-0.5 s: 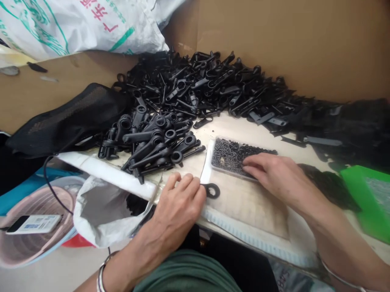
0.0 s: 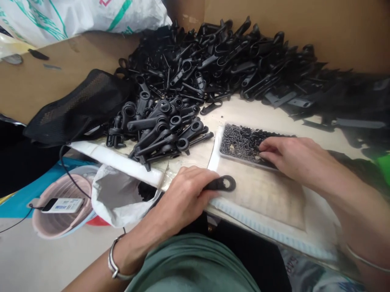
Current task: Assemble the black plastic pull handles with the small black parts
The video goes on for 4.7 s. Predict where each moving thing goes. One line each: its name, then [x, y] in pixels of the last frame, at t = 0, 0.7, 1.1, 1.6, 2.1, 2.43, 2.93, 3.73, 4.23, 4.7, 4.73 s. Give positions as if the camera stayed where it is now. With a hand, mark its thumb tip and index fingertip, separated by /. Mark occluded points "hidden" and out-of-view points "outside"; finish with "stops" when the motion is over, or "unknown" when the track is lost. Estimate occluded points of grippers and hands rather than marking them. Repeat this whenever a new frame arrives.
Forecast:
left hand: [218, 191]/[221, 184] [213, 189]/[221, 180] [213, 189]/[218, 183] [213, 189]/[219, 184] [213, 189]/[219, 180] [213, 189]/[222, 180] [214, 188]/[219, 175] stops
right hand: [262, 151]/[261, 152] [229, 187]/[224, 195] [230, 186]/[227, 197] [234, 188]/[220, 186] [235, 186]/[226, 183] [234, 188]/[221, 186] [231, 186]/[222, 185] [262, 189]/[254, 184] unknown

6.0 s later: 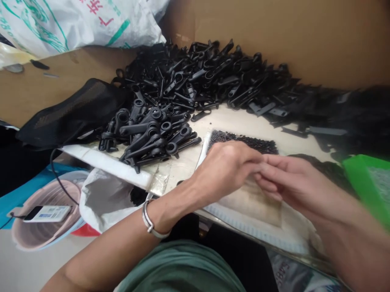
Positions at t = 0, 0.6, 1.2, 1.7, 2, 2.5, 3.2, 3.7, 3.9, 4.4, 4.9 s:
small black part: hidden [257, 164] [279, 169] [276, 173] [272, 174] [270, 176] [268, 171] [251, 171] [249, 173] [259, 181] [255, 184]
left hand: [257, 161]/[265, 165] [250, 166]/[256, 169] [219, 144]/[222, 152] [215, 139]/[218, 148] [213, 135]/[216, 143] [215, 132]/[218, 140] [236, 143]/[236, 149] [254, 175]/[244, 168] [260, 180]/[247, 171] [267, 182]/[260, 179] [272, 187]/[262, 184]
right hand: [257, 163]/[259, 176] [262, 166]/[261, 171] [281, 167]/[278, 164] [279, 171]/[276, 169] [274, 172]/[271, 173] [273, 178]/[268, 176] [270, 173]/[268, 169] [252, 174]/[253, 169] [249, 176]/[253, 170] [259, 184]/[259, 178] [255, 184]/[257, 181]

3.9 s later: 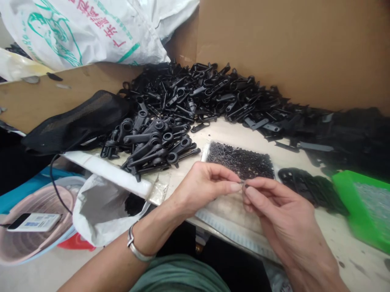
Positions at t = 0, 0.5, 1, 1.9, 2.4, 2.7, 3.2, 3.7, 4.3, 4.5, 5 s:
black plastic pull handle: [195, 195] [195, 195] [195, 195] [195, 195] [203, 198] [203, 198] [204, 199] [205, 199] [208, 197] stops
small black part: [244, 186] [253, 194] [250, 197] [237, 202] [221, 202] [212, 199] hidden hidden hidden hidden hidden
left hand: [254, 193]/[242, 184] [260, 195]/[254, 192] [264, 200]/[256, 197] [238, 205]/[236, 201] [196, 202]/[204, 200] [196, 203]/[204, 199] [196, 203]/[203, 199] [196, 201]/[202, 199] [193, 202]/[201, 199] [192, 202]/[201, 200] [189, 207]/[203, 211]
right hand: [244, 189]/[248, 183] [253, 196]/[254, 190] [249, 197]/[252, 193] [240, 203]/[239, 203] [226, 204]/[224, 207] [217, 205]/[212, 205] [209, 208]/[209, 212] [209, 200]/[210, 205] [208, 195]/[213, 210] [206, 195]/[213, 213] [212, 195]/[217, 212]

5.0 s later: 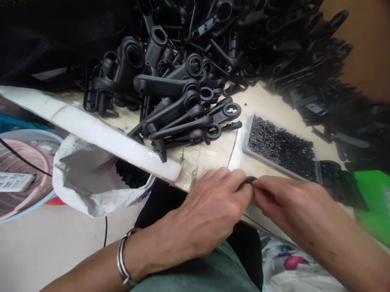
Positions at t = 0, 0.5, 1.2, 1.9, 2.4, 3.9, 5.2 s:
black plastic pull handle: [247, 182] [249, 181] [247, 182] [248, 182] [248, 179] [289, 205] [303, 212]
left hand: [229, 196]/[245, 202] [233, 197]/[243, 198] [236, 195]/[240, 203] [232, 196]/[240, 200] [228, 193]/[249, 194] [263, 219]/[289, 210] [274, 219]/[302, 191]

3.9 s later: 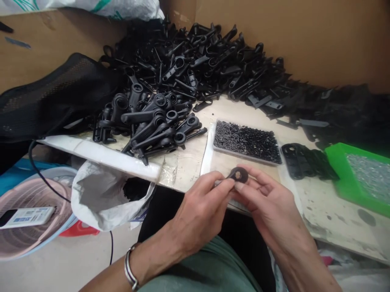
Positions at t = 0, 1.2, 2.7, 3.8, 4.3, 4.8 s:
black plastic pull handle: [232, 178] [242, 182] hidden hidden hidden hidden
black plastic pull handle: hidden hidden hidden [171, 133] [194, 129] [235, 165]
left hand: [226, 196]/[238, 183] [237, 196]/[245, 167] [182, 153]/[188, 153] [172, 133]/[174, 131] [193, 135]/[196, 125] [187, 172]/[187, 158]
right hand: [235, 179]/[238, 166] [252, 180]/[246, 165] [265, 158]/[261, 156] unknown

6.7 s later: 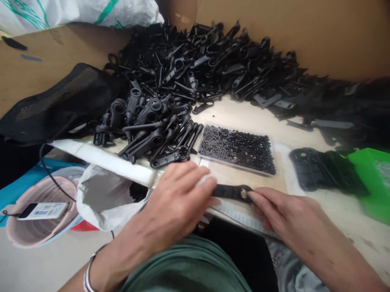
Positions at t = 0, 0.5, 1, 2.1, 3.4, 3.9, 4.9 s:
small black part: hidden hidden hidden [247, 161] hidden [236, 176] [252, 196]
left hand: [211, 192]/[213, 180] [216, 166]/[217, 175] [225, 149]/[225, 162] [244, 158]/[236, 152] unknown
right hand: [250, 194]/[252, 207] [255, 158]/[254, 162] [264, 154]/[256, 157] [247, 163]/[250, 156] unknown

